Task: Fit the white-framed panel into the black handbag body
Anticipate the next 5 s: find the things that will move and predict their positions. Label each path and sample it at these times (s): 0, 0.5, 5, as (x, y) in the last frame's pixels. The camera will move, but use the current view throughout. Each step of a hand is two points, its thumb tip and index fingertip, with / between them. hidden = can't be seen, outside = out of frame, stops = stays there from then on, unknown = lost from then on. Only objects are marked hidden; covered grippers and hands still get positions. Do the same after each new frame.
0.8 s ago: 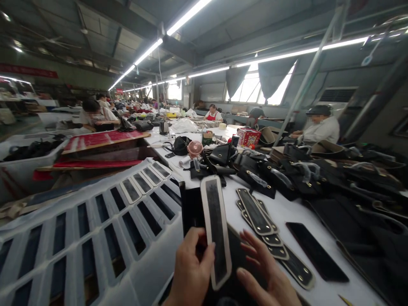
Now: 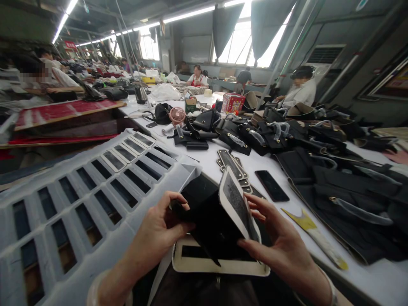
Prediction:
black handbag body: (218, 274) (218, 274) (200, 282)
white-framed panel with black lining: (235, 204) (236, 216) (223, 259)
left hand: (190, 221)/(185, 203) (185, 228)/(177, 223) (168, 245)/(183, 237)
right hand: (243, 235)/(247, 198) (241, 240)/(244, 203) (205, 266)/(186, 251)

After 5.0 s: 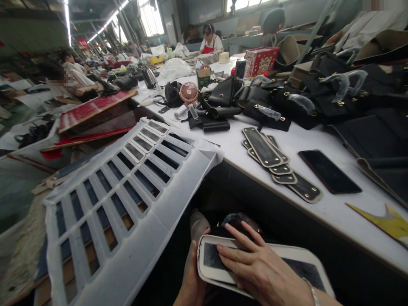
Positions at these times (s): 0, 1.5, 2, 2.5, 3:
black handbag body: (233, 293) (236, 232) (238, 228) (231, 229) (229, 229)
white-framed panel with black lining: (261, 270) (264, 266) (260, 258) stops
right hand: (238, 281)/(212, 260) (234, 272)/(217, 255) (231, 267)/(218, 254) (231, 264)/(219, 247) (233, 266)/(218, 248)

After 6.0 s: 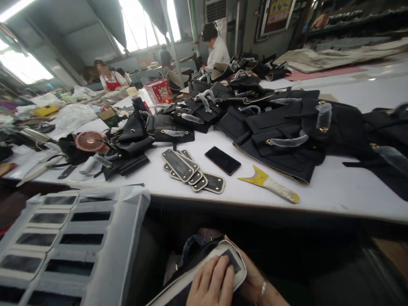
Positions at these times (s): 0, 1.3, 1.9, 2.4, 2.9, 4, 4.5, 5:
black handbag body: (190, 265) (177, 275) (174, 274) (183, 275) (184, 270) (230, 303) stops
white-framed panel with black lining: (199, 282) (188, 305) (187, 303) (192, 291) (196, 285) (205, 285) stops
left hand: (225, 283)/(230, 267) (236, 285)/(229, 269) (243, 296)/(231, 274) (219, 273)/(233, 257) (219, 274)/(233, 254) (219, 247)/(227, 247) stops
right hand: (225, 235)/(218, 256) (204, 258)/(204, 260) (197, 228)/(200, 236) (231, 253)/(230, 254) (233, 255)/(226, 254) (229, 267)/(222, 248) (231, 267)/(226, 246) (224, 246)/(222, 262)

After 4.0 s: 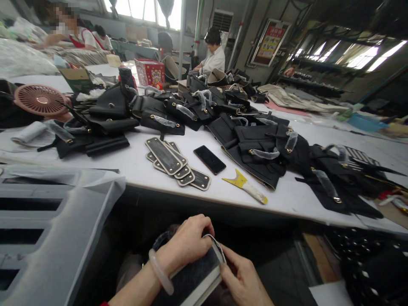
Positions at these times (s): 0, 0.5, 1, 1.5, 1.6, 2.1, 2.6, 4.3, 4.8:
black handbag body: (214, 293) (217, 296) (217, 294) (210, 301) (210, 302) outside (165, 267) (152, 270) (158, 264)
white-framed panel with black lining: (188, 279) (187, 282) (188, 280) (185, 283) (184, 284) (170, 293) (165, 305) (187, 274) (189, 274)
left hand: (205, 241)/(213, 240) (205, 242)/(211, 243) (207, 243)/(212, 243) (205, 244)/(212, 244) (205, 243)/(213, 244) (187, 251)/(203, 231) outside/(128, 271) (184, 260)/(196, 242) (194, 264)/(198, 247)
right hand: (215, 259)/(206, 241) (217, 259)/(209, 240) (214, 238)/(207, 255) (210, 242)/(210, 263) (207, 243)/(204, 258) (202, 246)/(199, 238) (208, 247)/(205, 229) (162, 255)/(163, 252) unknown

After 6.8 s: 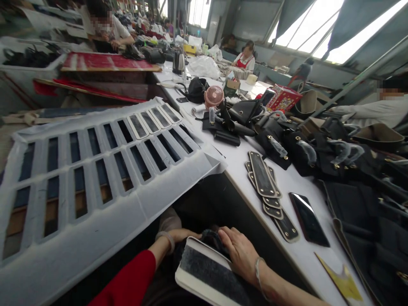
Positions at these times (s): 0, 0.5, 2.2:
black handbag body: (207, 243) (198, 242) (200, 240)
right hand: (220, 242)/(214, 239) (210, 246)/(200, 234) (204, 246)/(193, 232)

